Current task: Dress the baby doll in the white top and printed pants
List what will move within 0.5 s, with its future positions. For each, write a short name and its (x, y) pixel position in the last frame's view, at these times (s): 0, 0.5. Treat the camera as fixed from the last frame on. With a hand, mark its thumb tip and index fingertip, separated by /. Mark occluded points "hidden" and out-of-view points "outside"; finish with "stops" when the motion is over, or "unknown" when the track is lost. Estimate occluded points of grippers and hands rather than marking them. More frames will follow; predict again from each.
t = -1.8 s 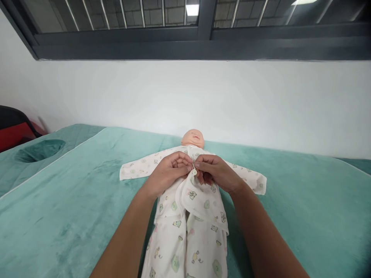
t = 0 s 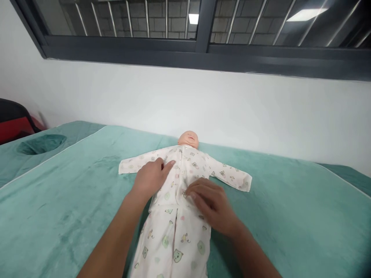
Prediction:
left hand: (172, 164)/(162, 175) (156, 178)/(147, 193)
right hand: (193, 195)/(186, 200) (204, 184)/(211, 199)

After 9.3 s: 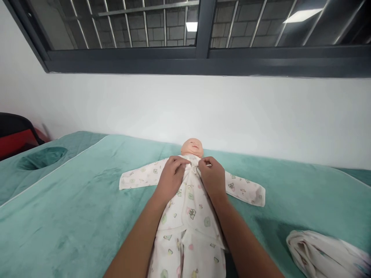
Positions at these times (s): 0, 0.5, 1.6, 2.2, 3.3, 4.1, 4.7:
green-patterned baby top: (188, 195) (188, 200) (184, 202) (187, 202) (228, 196) (152, 192) (158, 191)
left hand: (184, 165)/(192, 161) (184, 172)/(194, 168) (186, 186)/(191, 182) (187, 184)/(191, 186) (143, 161)/(143, 164) (151, 164)/(156, 163) (144, 170)/(148, 159)
right hand: (203, 162)/(201, 165) (189, 174)/(195, 177) (194, 192)/(203, 201) (196, 187)/(200, 196) (261, 190)/(257, 190) (159, 171)/(166, 165) (175, 158)/(176, 153)

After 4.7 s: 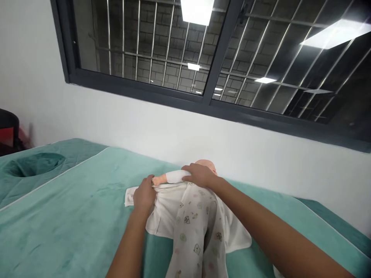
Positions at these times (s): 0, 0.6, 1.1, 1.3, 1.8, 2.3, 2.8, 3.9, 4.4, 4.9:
green-patterned baby top: (164, 208) (160, 208) (224, 218) (224, 223) (222, 216) (224, 217) (220, 219) (226, 227) stops
green-patterned baby pants: (197, 239) (197, 239) (197, 239) (197, 239) (197, 239) (197, 239) (197, 239) (209, 228) (210, 238) outside
right hand: (183, 178)/(182, 174) (199, 182)/(193, 180) (226, 198)/(222, 196) (228, 198)/(223, 197) (228, 197)/(222, 198) (237, 196)/(230, 193) (235, 201)/(230, 193) (205, 202)/(206, 197) (212, 201)/(218, 211) (214, 225)/(215, 228)

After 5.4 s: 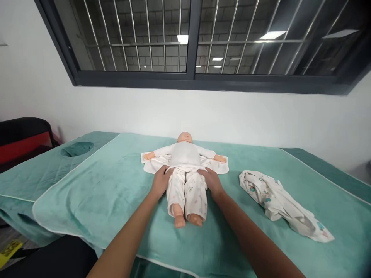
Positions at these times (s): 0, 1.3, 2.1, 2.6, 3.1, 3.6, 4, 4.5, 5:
baby doll: (185, 160) (185, 160) (185, 160) (185, 160) (185, 160) (185, 160) (186, 156) (163, 136) (135, 144)
green-patterned baby pants: (187, 192) (188, 204) (188, 200) (182, 227) (171, 212) (157, 192) (154, 199) stops
left hand: (173, 170)/(173, 173) (180, 232)/(184, 195) (171, 174)/(181, 174) (169, 199)/(179, 183) (159, 166)/(161, 154) (154, 177)/(149, 166) (182, 158)/(181, 159) (158, 134)/(160, 136) unknown
right hand: (198, 171)/(200, 176) (196, 237)/(197, 201) (208, 180)/(194, 182) (202, 221)/(207, 204) (166, 134)/(173, 137) (177, 152)/(177, 146) (190, 140)/(195, 139) (168, 121)/(169, 124) (143, 131)/(145, 133)

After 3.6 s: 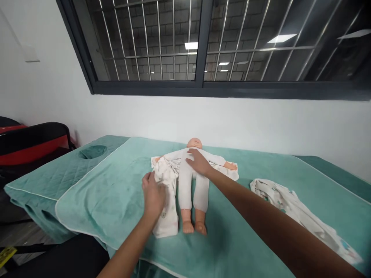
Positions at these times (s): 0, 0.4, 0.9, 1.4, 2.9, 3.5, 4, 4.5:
baby doll: (193, 168) (195, 159) (172, 139) (145, 147) (148, 153) stops
green-patterned baby top: (220, 171) (220, 171) (220, 171) (220, 171) (187, 192) (70, 269) hidden hidden
green-patterned baby pants: (166, 197) (163, 204) (163, 204) (163, 204) (187, 203) (68, 275) hidden hidden
left hand: (165, 182)/(160, 171) (192, 164)/(190, 165) (169, 141)/(170, 142) unknown
right hand: (187, 158)/(186, 152) (198, 146)/(203, 144) (177, 128)/(177, 130) (153, 136)/(154, 138) (193, 210)/(180, 194) (206, 211)/(195, 203) (232, 229)/(222, 223) (299, 197)/(294, 193)

